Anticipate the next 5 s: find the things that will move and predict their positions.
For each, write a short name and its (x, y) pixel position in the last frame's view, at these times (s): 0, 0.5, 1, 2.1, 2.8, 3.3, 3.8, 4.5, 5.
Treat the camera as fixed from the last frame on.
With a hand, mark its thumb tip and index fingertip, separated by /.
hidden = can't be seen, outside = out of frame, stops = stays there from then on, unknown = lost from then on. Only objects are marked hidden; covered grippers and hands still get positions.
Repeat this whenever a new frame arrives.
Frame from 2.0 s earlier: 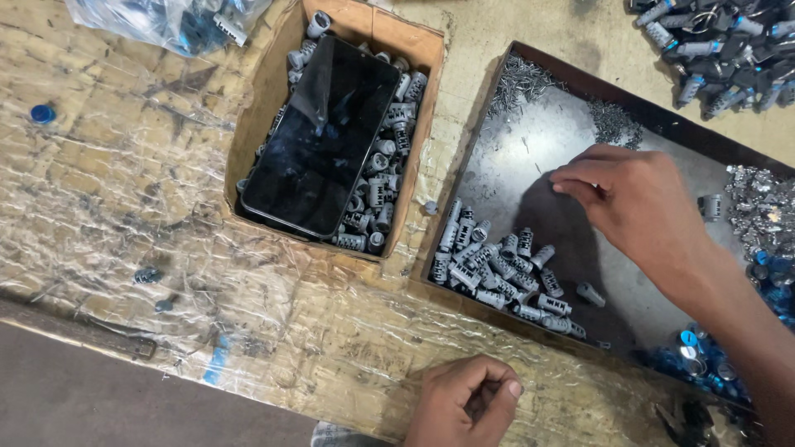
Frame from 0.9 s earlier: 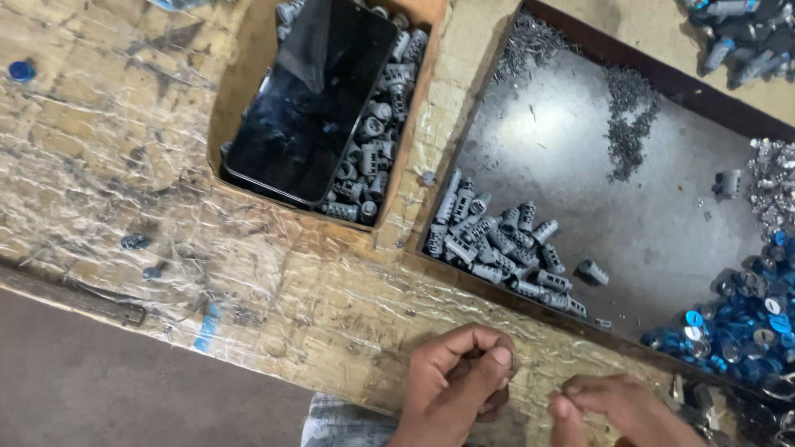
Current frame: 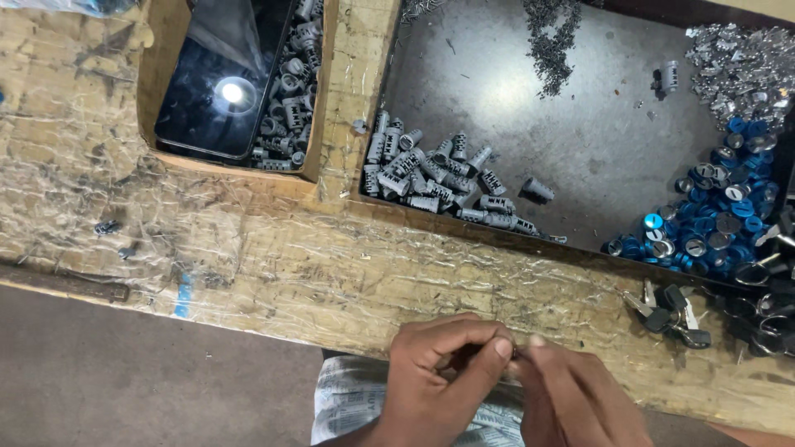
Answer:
grey lock cylinder: (670, 77) (670, 77) (670, 77) (554, 374) (531, 385) (509, 366) (493, 315) (497, 342) (481, 344)
blue lock face cap: hidden hidden hidden hidden hidden hidden hidden (541, 337) (509, 341)
tiny metal shutter piece: (515, 351) (504, 327) (483, 302) (547, 361) (534, 378) hidden hidden hidden hidden
left hand: (501, 345)/(510, 344) (493, 320)/(506, 322) (475, 299)/(477, 307) (534, 358)/(533, 370) (525, 376)/(506, 379) (519, 362)/(511, 347) (488, 313)/(493, 305) (494, 348)/(492, 334) (481, 418)/(488, 403)
right hand: (522, 361)/(538, 344) (521, 356)/(517, 319) (703, 118)/(700, 120) (561, 390)/(558, 354) (567, 404)/(545, 363) (522, 383)/(512, 349) (623, 198)/(637, 199) (543, 356)/(556, 349) (496, 423)/(507, 413)

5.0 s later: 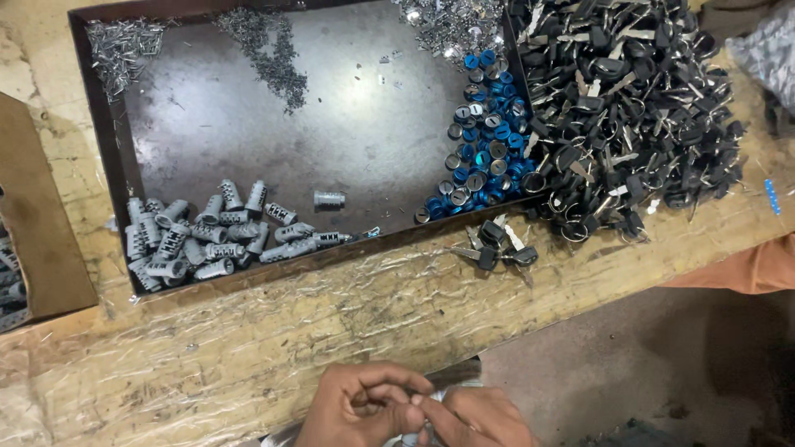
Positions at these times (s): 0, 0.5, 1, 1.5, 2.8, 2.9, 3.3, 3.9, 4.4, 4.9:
grey lock cylinder: (358, 356) (359, 361) (386, 350) (373, 383) (339, 319) stops
bunch of black-headed keys: (499, 245) (499, 245) (630, 296) hidden (394, 285) stops
blue lock face cap: (362, 345) (364, 353) (393, 345) (379, 379) (356, 312) stops
left hand: (406, 419)/(413, 399) (363, 362)/(358, 348) (392, 350)/(392, 341) (376, 382)/(373, 368) (355, 316)/(356, 310) (368, 321)/(369, 309) (363, 319)/(369, 323) (342, 309)/(346, 315) (368, 350)/(375, 359) (372, 362)/(365, 366)
right hand: (417, 417)/(419, 403) (557, 268)/(552, 254) (636, 306)/(611, 295) (411, 381)/(419, 379) (404, 122)/(409, 114) (399, 243)/(398, 234) (370, 175)/(360, 163) (360, 122)/(340, 110) (434, 338)/(425, 331) (408, 333)/(405, 325)

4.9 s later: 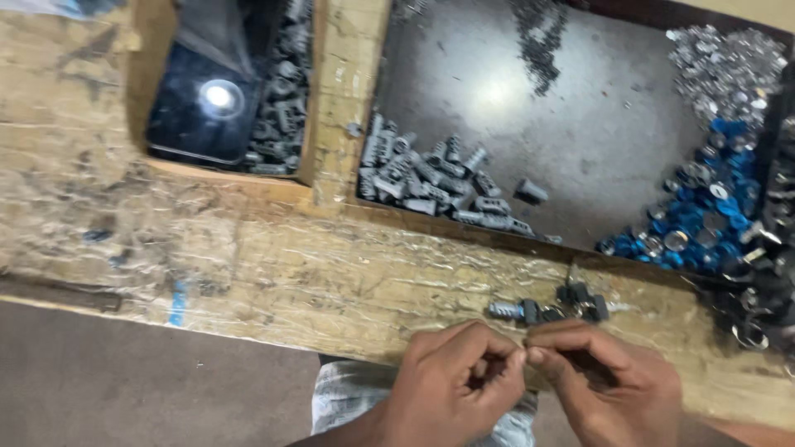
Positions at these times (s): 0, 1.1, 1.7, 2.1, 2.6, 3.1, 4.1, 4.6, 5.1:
grey lock cylinder: (532, 191) (532, 191) (532, 191) (532, 191) (532, 191) (532, 191) (532, 191) (532, 191) (566, 182)
tiny metal shutter piece: (524, 353) (467, 298) (506, 338) (507, 345) (506, 351) (515, 360) (516, 370) (505, 347) hidden
left hand: (516, 361)/(502, 360) (459, 295)/(468, 305) (495, 337)/(498, 340) (496, 341)/(495, 346) (498, 348)/(496, 357) (511, 353)/(512, 358) (501, 361)/(512, 364) (495, 348)/(506, 355) (456, 305)/(462, 315)
right hand: (535, 350)/(533, 341) (493, 252)/(496, 251) (509, 351)/(519, 333) (523, 343)/(530, 331) (511, 343)/(523, 345) (545, 372)/(559, 360) (510, 376)/(529, 382) (517, 361)/(524, 347) (567, 191)/(575, 173)

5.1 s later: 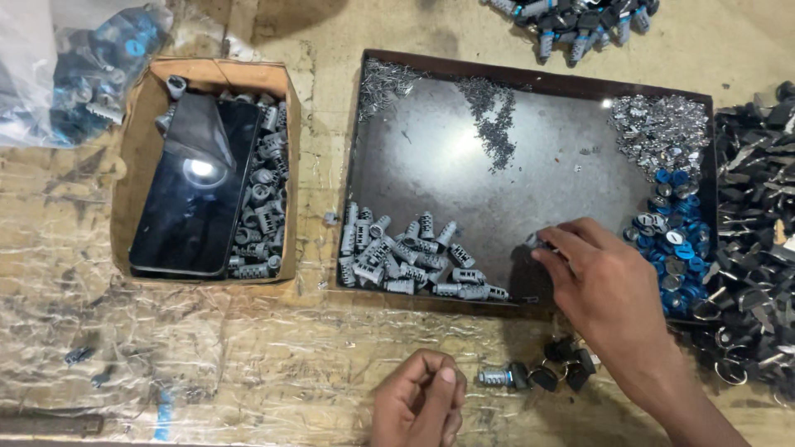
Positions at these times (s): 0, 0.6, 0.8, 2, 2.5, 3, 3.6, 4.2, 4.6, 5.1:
grey lock cylinder: (493, 377) (493, 377) (493, 377) (493, 377) (493, 377) (493, 377) (493, 377) (526, 409) hidden hidden
grey lock cylinder: (537, 242) (560, 432) (561, 445) (458, 381) (460, 377) (525, 437) outside (471, 405) (533, 438) (508, 437)
bunch of black-headed keys: (555, 366) (555, 366) (555, 366) (555, 366) (555, 366) (555, 366) (555, 366) (573, 421) (597, 423) (555, 410)
blue lock face cap: (508, 377) (508, 377) (508, 377) (508, 377) (508, 377) (508, 377) (508, 377) (536, 409) hidden hidden
blue lock face cap: hidden hidden hidden hidden (569, 245) (532, 434) outside (478, 404) (539, 436) (514, 435)
left hand: (450, 371)/(457, 381) (535, 420)/(538, 439) (542, 431)/(543, 444) (455, 381)/(450, 376) (462, 380)/(453, 373) (531, 444)/(515, 433) outside (479, 408)/(472, 390) (539, 439)/(525, 420) (503, 441)/(508, 429)
right hand: (539, 249)/(543, 231) (557, 442)/(568, 404) outside/(566, 422) (630, 260)/(624, 251) (594, 245)/(608, 250) (532, 425)/(545, 416) outside (594, 421)/(575, 414) (569, 436)/(576, 419) (547, 446)/(542, 426)

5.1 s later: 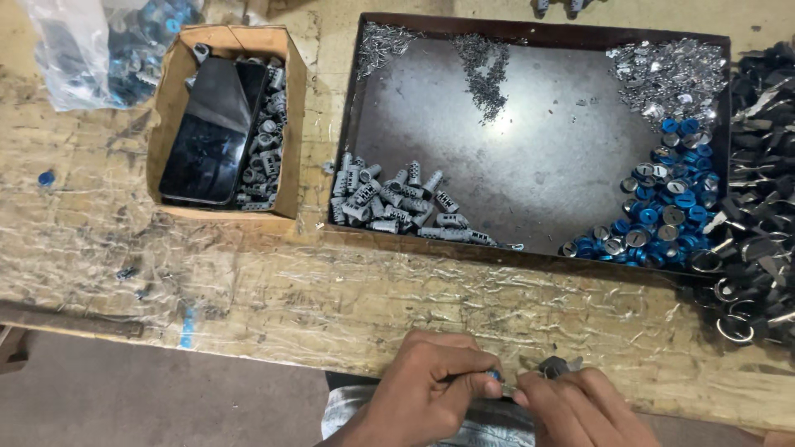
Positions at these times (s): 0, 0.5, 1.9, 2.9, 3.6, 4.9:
grey lock cylinder: (488, 376) (529, 345) (456, 317) stops
bunch of black-headed keys: (553, 370) (544, 362) (509, 294) stops
blue lock face cap: (494, 375) (534, 343) (467, 311) stops
tiny metal shutter piece: hidden hidden hidden (522, 349) (544, 399) hidden
left hand: (487, 384)/(493, 374) (516, 360)/(533, 339) (465, 319)/(468, 324) (494, 342)/(497, 351) (531, 394)/(526, 405) (470, 329)/(466, 330)
right hand: (543, 405)/(537, 383) (548, 346)/(548, 326) (520, 280)/(509, 254) (549, 374)/(545, 368) (562, 406)/(546, 402) (435, 120)/(430, 119)

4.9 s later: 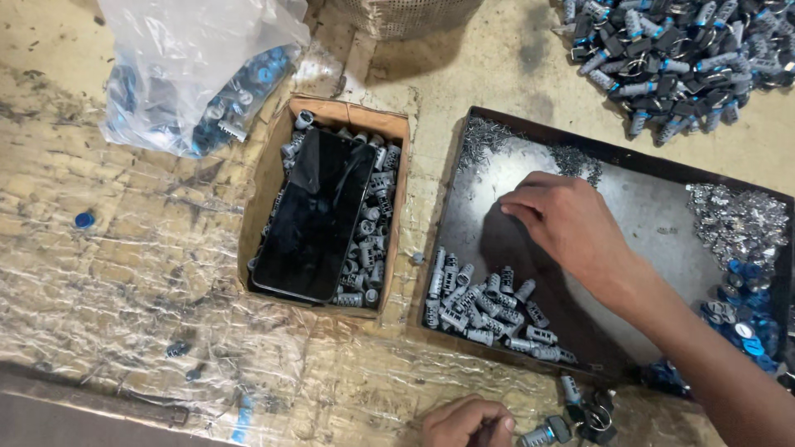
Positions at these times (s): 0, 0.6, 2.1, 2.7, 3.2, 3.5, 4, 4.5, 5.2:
grey lock cylinder: (540, 334) (540, 334) (540, 334) (540, 334) (596, 313) outside outside outside (497, 436)
left hand: (508, 417)/(502, 417) (497, 402)/(494, 408) outside outside (497, 415)/(503, 424) (548, 446)/outside outside outside (484, 427)/(482, 415)
right hand: (513, 211)/(506, 208) (503, 218)/(509, 207) outside outside/(560, 432) (592, 326)/(599, 299) outside/(577, 428) outside outside (676, 360)/(686, 358)

